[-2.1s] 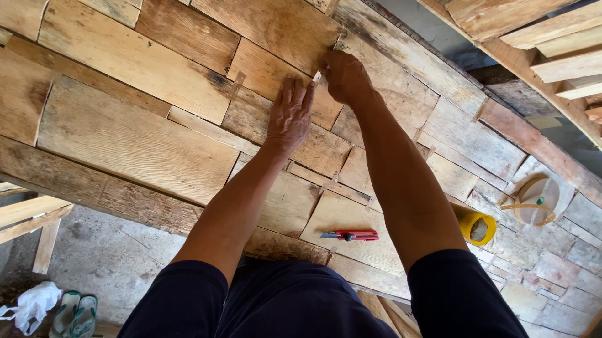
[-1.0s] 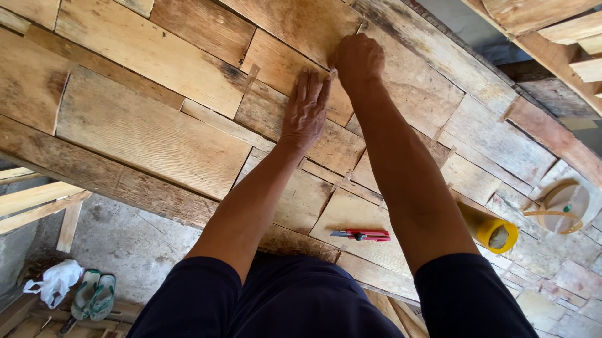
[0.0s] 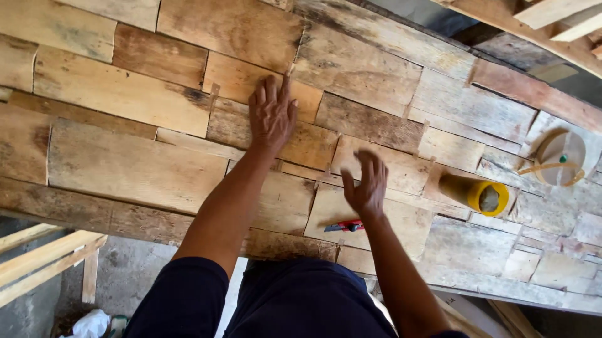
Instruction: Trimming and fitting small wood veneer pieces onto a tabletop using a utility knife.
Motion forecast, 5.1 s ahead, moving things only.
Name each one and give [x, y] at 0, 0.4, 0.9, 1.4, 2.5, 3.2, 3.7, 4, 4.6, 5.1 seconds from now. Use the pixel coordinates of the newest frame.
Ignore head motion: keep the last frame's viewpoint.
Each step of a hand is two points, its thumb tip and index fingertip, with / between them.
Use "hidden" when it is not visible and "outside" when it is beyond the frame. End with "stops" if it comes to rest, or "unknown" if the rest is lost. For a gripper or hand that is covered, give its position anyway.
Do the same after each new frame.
small piece of brown paper tape: [290, 69] [304, 71] stops
left hand: [296, 101]/[284, 69] [302, 101]/[286, 68] [309, 102]/[297, 64] [316, 99]/[298, 64] [329, 100]/[302, 49] [322, 85]/[302, 50] [326, 83]/[292, 47] [327, 85]/[295, 48] [337, 142]/[334, 100] [332, 185]/[343, 154]
right hand: [343, 169]/[356, 154] [358, 226]/[379, 209] [366, 228]/[381, 209] [374, 225]/[387, 205] [374, 215]/[385, 196] stops

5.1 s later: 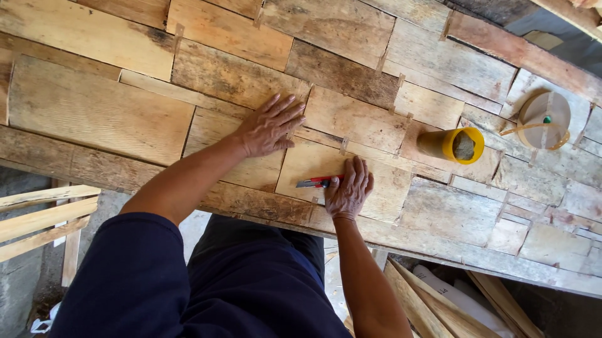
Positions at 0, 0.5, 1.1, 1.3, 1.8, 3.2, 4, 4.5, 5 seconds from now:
red utility knife: [321, 182] [321, 182] [311, 176] [313, 177] [339, 131] [308, 109] [313, 108] [359, 171] [411, 212]
left hand: [295, 147]/[306, 116] [294, 170]/[289, 130] [261, 176]/[244, 147] [247, 170]/[223, 149] [261, 169]/[222, 144] [273, 179]/[225, 142] [273, 179]/[226, 143] [276, 179]/[229, 143] [284, 179]/[287, 159]
right hand: [334, 174]/[349, 158] [331, 176]/[345, 160] [328, 180]/[330, 162] [328, 180]/[329, 171] [322, 143]/[329, 136] [295, 121]/[298, 119] [301, 115]/[303, 114] [355, 187]/[355, 182] [405, 227]/[419, 210]

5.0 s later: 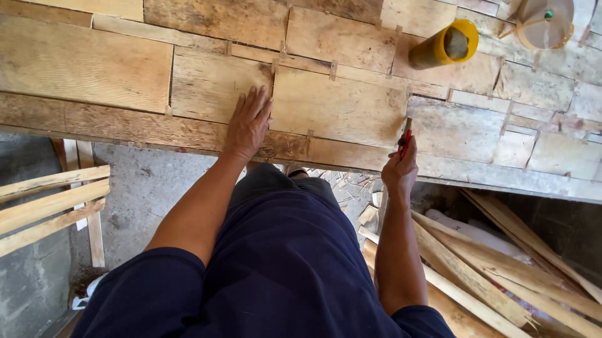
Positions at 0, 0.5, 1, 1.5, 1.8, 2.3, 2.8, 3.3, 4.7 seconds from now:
red utility knife: [404, 139] [405, 144] [408, 145] [409, 141] [410, 141] [401, 135] [408, 134] [288, 134] [320, 144]
left hand: [272, 120]/[272, 96] [268, 123]/[276, 101] [272, 124]/[276, 102] [272, 124]/[277, 102] [272, 124]/[277, 102] [271, 124]/[276, 102] [273, 127]/[275, 105] [257, 109]/[274, 104] [220, 104]/[189, 74]
right hand: [400, 156]/[413, 136] [404, 161]/[412, 138] [409, 163]/[411, 138] [408, 158]/[414, 134] [410, 158]/[413, 134] [394, 159]/[411, 133] [402, 149]/[416, 128] [295, 151]/[291, 127] [322, 163]/[334, 134]

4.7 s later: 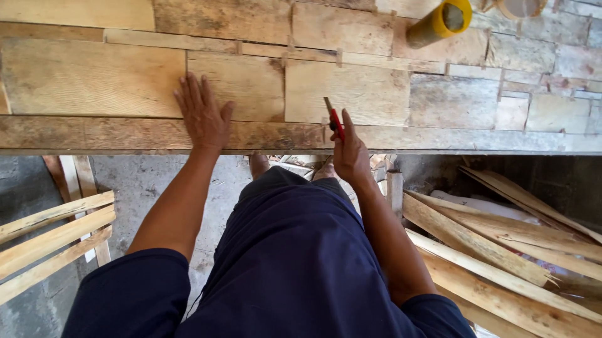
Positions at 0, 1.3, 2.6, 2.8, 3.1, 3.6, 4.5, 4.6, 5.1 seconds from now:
red utility knife: [335, 121] [426, 104] [448, 108] [446, 114] [446, 115] [452, 142] [450, 128] [457, 119] [508, 65]
left hand: [234, 99]/[201, 75] [394, 127]/[406, 110] [390, 127]/[408, 108] [393, 129]/[408, 109] [396, 131]/[403, 111] [404, 133]/[407, 110] [397, 127]/[401, 106] [403, 124]/[404, 108] [439, 110]/[424, 84]
right hand: [339, 139]/[347, 109] [428, 121]/[431, 96] [450, 129]/[457, 104] [443, 137]/[453, 110] [447, 132]/[452, 110] [449, 154]/[457, 140] [443, 133]/[445, 137] [451, 125]/[453, 129] [501, 70]/[497, 70]

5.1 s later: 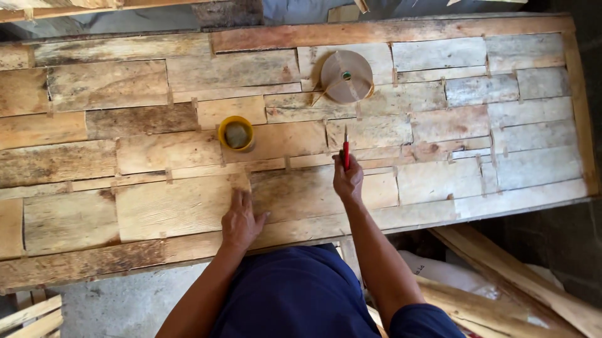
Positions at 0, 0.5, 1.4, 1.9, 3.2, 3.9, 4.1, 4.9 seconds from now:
red utility knife: [345, 151] [413, 29] [390, 15] [394, 25] [465, 43] [468, 45] [468, 41] [458, 35]
right hand: [338, 157]/[338, 156] [390, 37]/[392, 44] [365, 21]/[370, 26] [372, 22]/[378, 26] [445, 42]/[444, 39] [454, 34]/[450, 40] [454, 31]/[451, 36] [451, 27]/[452, 22]

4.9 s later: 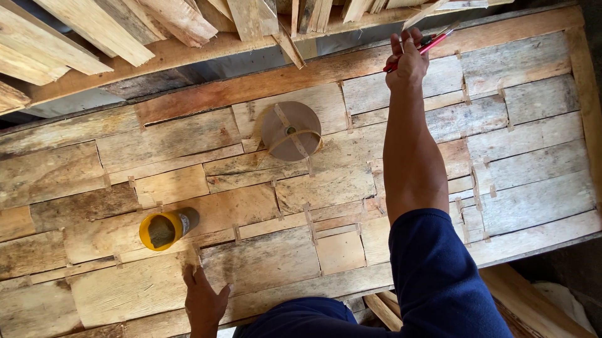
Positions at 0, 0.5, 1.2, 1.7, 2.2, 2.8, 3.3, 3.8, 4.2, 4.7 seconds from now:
red utility knife: [425, 46] [425, 44] [428, 52] [391, 108] [325, 241] [318, 278] [337, 275] [349, 258] [323, 261] [301, 244]
thin pale veneer strip: [424, 13] [426, 12] [430, 19] [418, 78] [266, 235] [233, 322] [244, 316] [248, 311] [230, 313] [214, 284]
left hand: [231, 285]/[198, 268] [230, 284]/[197, 267] [232, 285]/[198, 267] [227, 287]/[195, 268] [205, 275]/[183, 264] [200, 264]/[198, 262] [205, 256]/[206, 257] [210, 266]/[222, 274] [216, 275]/[216, 275] [172, 277]/[181, 284]
right hand: [413, 38]/[415, 29] [413, 34]/[412, 27] [406, 42]/[412, 38] [366, 101]/[372, 103] [308, 247]/[308, 243] [309, 284]/[308, 281] [317, 276]/[317, 271] [326, 255]/[326, 253] [307, 260]/[308, 256] [282, 246]/[289, 242]

